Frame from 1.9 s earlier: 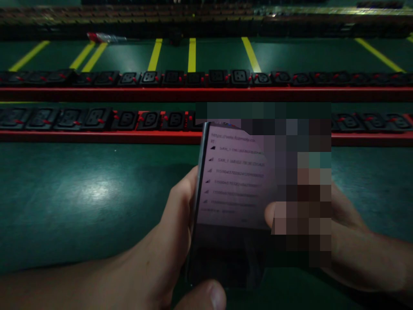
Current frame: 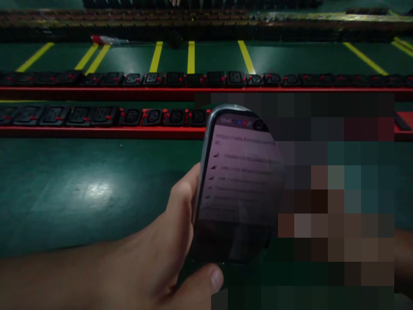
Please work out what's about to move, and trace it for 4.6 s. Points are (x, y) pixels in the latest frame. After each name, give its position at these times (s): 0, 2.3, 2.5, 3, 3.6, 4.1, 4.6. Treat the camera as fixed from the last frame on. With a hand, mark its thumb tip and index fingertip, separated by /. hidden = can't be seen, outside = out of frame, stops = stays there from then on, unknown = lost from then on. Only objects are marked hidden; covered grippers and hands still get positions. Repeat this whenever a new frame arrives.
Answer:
smartphone in a clear case: hidden (235, 183) (239, 200) (242, 222) (240, 220) (239, 214) (241, 220)

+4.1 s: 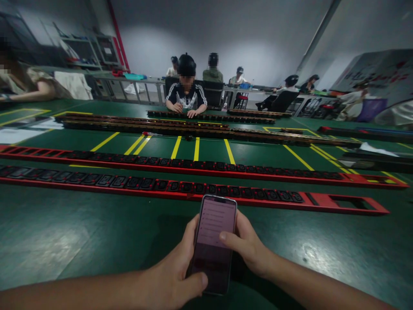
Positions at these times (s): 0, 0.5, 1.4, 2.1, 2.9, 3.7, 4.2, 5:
smartphone in a clear case: (214, 245) (215, 247) (214, 240) (214, 235) (213, 237) (213, 242) stops
left hand: (216, 281)/(209, 213) (215, 280)/(210, 214) (208, 272)/(207, 210) (204, 273)/(207, 211) (206, 273)/(209, 210) (213, 274)/(210, 213) stops
right hand: (220, 234)/(212, 210) (221, 235)/(213, 211) (226, 216)/(213, 207) (220, 227)/(212, 209) (224, 219)/(213, 206) (224, 217)/(213, 208) (223, 219)/(212, 208) (222, 222)/(213, 207)

